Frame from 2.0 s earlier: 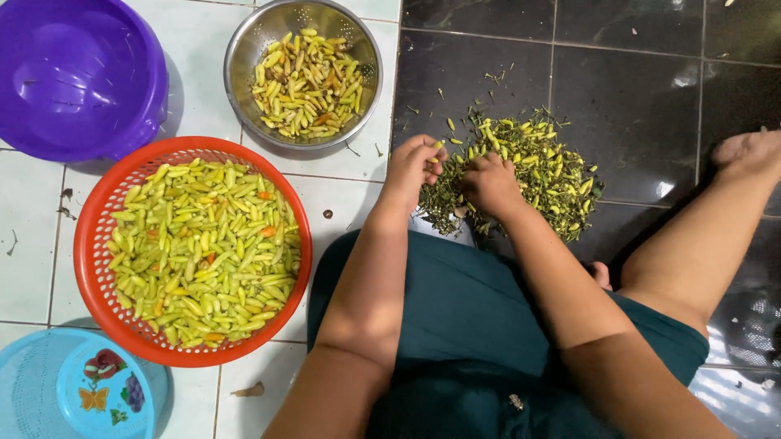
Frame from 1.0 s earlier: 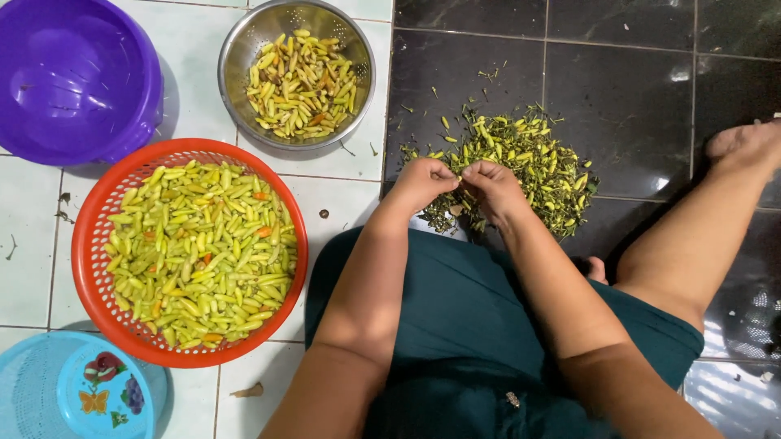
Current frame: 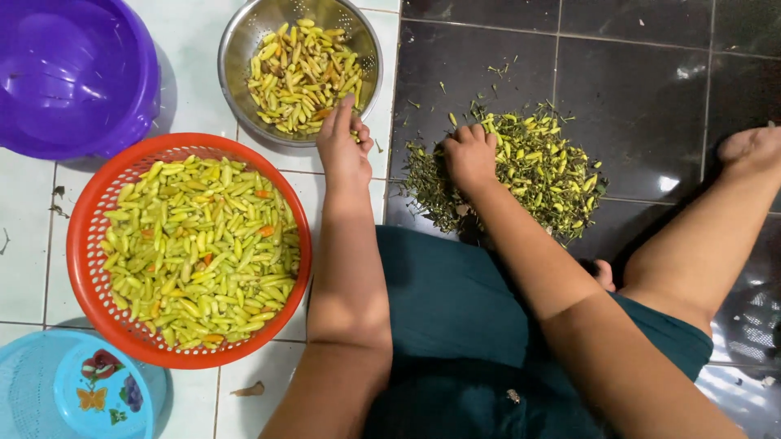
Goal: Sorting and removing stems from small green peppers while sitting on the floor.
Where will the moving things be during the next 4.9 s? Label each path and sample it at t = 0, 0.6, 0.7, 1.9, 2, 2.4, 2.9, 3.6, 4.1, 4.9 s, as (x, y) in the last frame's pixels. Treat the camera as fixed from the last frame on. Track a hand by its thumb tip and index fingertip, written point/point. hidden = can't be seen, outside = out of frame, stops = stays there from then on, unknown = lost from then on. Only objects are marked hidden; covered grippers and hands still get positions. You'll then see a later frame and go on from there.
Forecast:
small green pepper: hidden hidden hidden hidden (448, 150) (445, 151) (445, 151) (423, 137) hidden hidden
left hand: (341, 99)/(350, 99) (445, 167)/(436, 165) (446, 168)/(440, 167) (422, 131)/(419, 140) (431, 145)/(430, 152) (448, 156)/(439, 153) (443, 155)/(441, 161) (418, 137)/(422, 148) (411, 126)/(421, 129) (420, 143)/(419, 146)
right hand: (444, 149)/(447, 149) (452, 165)/(458, 159) (448, 167)/(455, 163) (447, 147)/(450, 149) (453, 144)/(455, 142) (450, 148)/(454, 146) (450, 144)/(455, 147) (458, 124)/(455, 131) (423, 148)/(424, 151) (437, 164)/(440, 164)

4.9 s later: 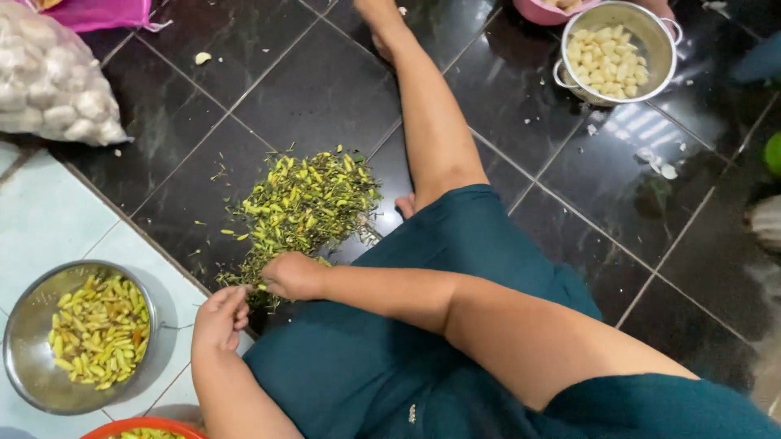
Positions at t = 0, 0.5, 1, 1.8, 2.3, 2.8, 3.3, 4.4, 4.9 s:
handful of small green peppers: hidden hidden hidden (244, 307) (250, 300) (302, 291) (280, 279) hidden hidden
left hand: (243, 287)/(247, 287) (252, 289)/(257, 289) (248, 284)/(251, 284) (216, 304)/(233, 296) (226, 286)/(242, 280) (298, 263)/(304, 266) (290, 261)/(296, 268) (259, 265)/(266, 266) (293, 270)/(296, 274)
right hand: (267, 288)/(272, 284) (273, 283)/(275, 277) (272, 287)/(274, 278) (342, 201)/(343, 200) (322, 246)/(318, 241) (301, 264)/(300, 255) (289, 260)/(299, 258) (300, 268)/(301, 263) (288, 257)/(294, 257)

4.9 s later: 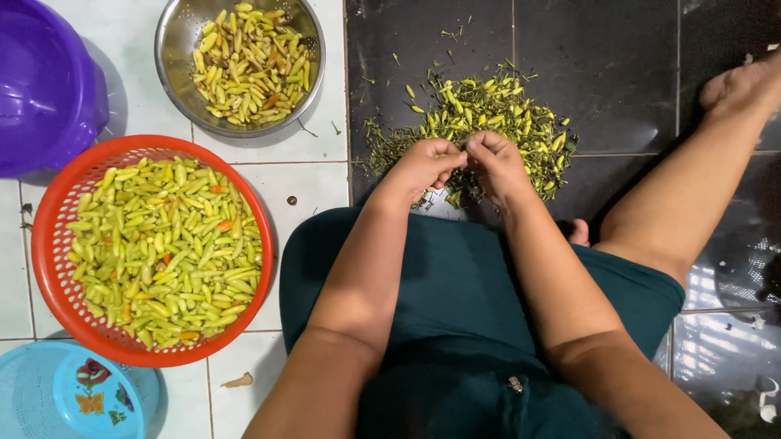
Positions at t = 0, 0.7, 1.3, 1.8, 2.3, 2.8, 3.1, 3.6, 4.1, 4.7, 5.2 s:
handful of small green peppers: hidden hidden (425, 148) (433, 144) (428, 139) (431, 142) (445, 168) (437, 147) stops
small green pepper: hidden hidden (463, 119) (463, 139) (458, 134) (437, 130) hidden hidden hidden hidden hidden
small green pepper: hidden hidden hidden hidden hidden hidden (469, 142) (456, 142) (447, 134) hidden hidden
left hand: (464, 157)/(460, 162) (444, 134)/(447, 140) (432, 122)/(434, 126) (456, 140)/(454, 139) (449, 136)/(450, 136) (438, 124)/(445, 116) (464, 145)/(462, 152) (459, 144)/(455, 148) (442, 125)/(450, 135) (459, 142)/(458, 145) (460, 144)/(458, 144)
right hand: (468, 143)/(470, 147) (468, 125)/(471, 105) (469, 126)/(473, 119) (475, 142)/(478, 141) (478, 146)/(481, 139) (477, 140)/(479, 129) (478, 138)/(478, 132) (465, 140)/(471, 142) (477, 151)/(488, 139) (474, 140)/(478, 134) (461, 150)/(470, 144)

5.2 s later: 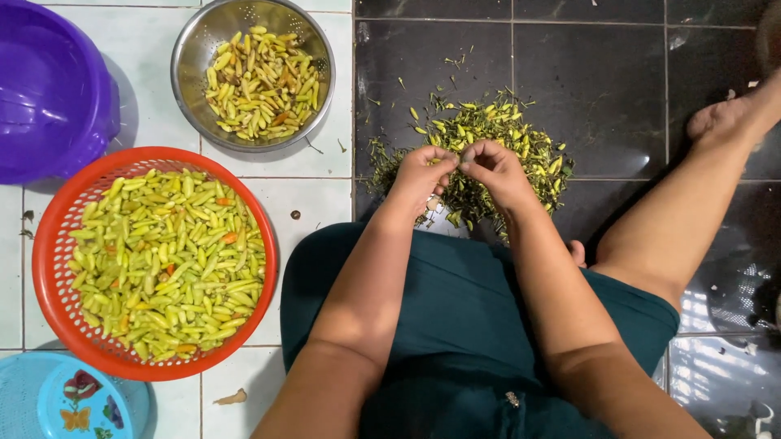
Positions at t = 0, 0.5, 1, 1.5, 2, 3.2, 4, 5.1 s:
small green pepper: (458, 160) (462, 172) (442, 162) hidden hidden hidden hidden hidden
small green pepper: hidden hidden hidden hidden hidden hidden (505, 171) (473, 187)
left hand: (456, 161)/(454, 161) (458, 165)/(457, 171) (441, 152)/(444, 151) (457, 176)/(458, 176) (463, 192)/(460, 191) (167, 213)/(152, 200) (464, 183)/(464, 171) (470, 186)/(474, 189)
right hand: (458, 167)/(466, 161) (465, 158)/(475, 156) (468, 223)/(474, 219) (479, 190)/(482, 185) (471, 186)/(473, 186) (516, 170)/(515, 164) (514, 165)/(517, 163) (479, 181)/(486, 183)

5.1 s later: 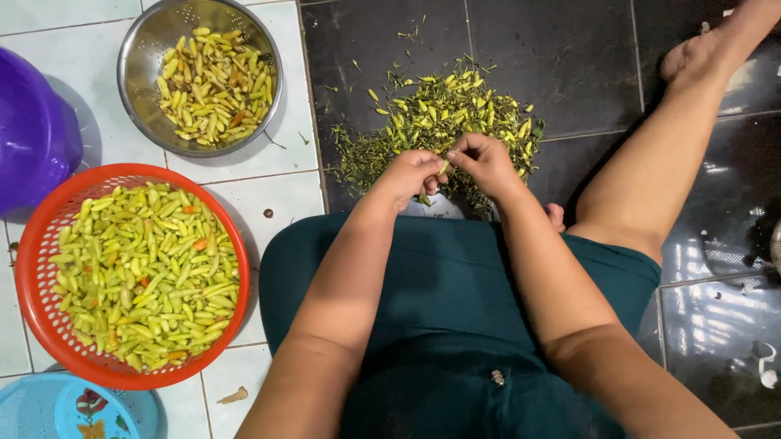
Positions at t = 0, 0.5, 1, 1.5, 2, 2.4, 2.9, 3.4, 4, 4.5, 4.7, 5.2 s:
small green pepper: (443, 165) (382, 123) (355, 112) (339, 132) hidden hidden hidden hidden hidden hidden hidden hidden
small green pepper: hidden hidden hidden hidden hidden (421, 148) (420, 148) (413, 147) (391, 118) hidden hidden hidden
left hand: (441, 164)/(446, 166) (382, 122)/(391, 119) (349, 114)/(358, 103) (332, 129)/(342, 119) (395, 122)/(402, 130) (417, 133)/(417, 145) (419, 152)/(415, 145) (415, 151)/(412, 142) (388, 123)/(395, 110) (397, 126)/(397, 126) (419, 144)/(416, 145) (421, 149)/(418, 153)
right hand: (448, 157)/(455, 159) (438, 154)/(444, 124) (447, 150)/(448, 123) (410, 167)/(421, 154) (443, 127)/(435, 116) (431, 138)/(432, 140) (429, 139)/(431, 136) (423, 143)/(429, 149) (408, 177)/(412, 172) (438, 140)/(442, 136) (436, 139)/(440, 135) (427, 140)/(434, 147)

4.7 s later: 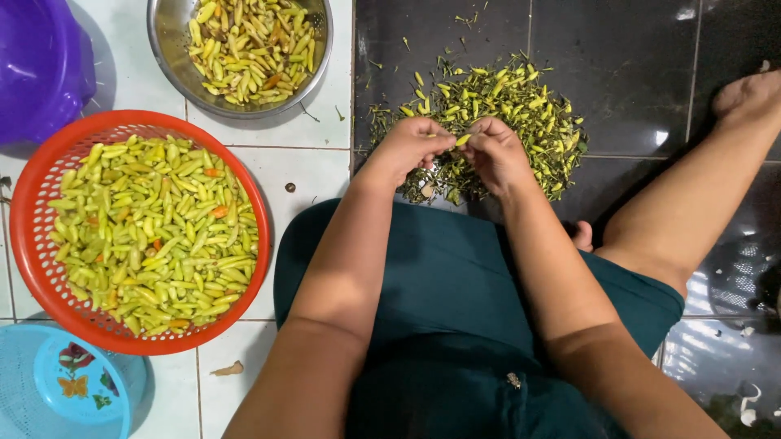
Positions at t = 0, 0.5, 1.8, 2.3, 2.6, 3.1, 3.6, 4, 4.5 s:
small green pepper: hidden hidden (461, 147) (458, 143) (460, 144) (447, 119) hidden hidden hidden
small green pepper: hidden hidden hidden hidden hidden hidden (469, 150) (464, 144) (459, 137)
left hand: (454, 139)/(449, 139) (455, 144)/(450, 148) (444, 129)/(436, 139) (451, 145)/(452, 145) (456, 138)/(456, 142) (442, 118)/(439, 116) (462, 144)/(456, 154) (458, 147)/(459, 141) (456, 139)/(459, 134)
right hand: (470, 135)/(473, 131) (460, 136)/(466, 143) (463, 154)/(470, 146) (467, 147)/(469, 144) (473, 140)/(479, 146) (480, 162)/(486, 153) (469, 158)/(482, 150) (475, 149)/(478, 148) (477, 139)/(481, 146)

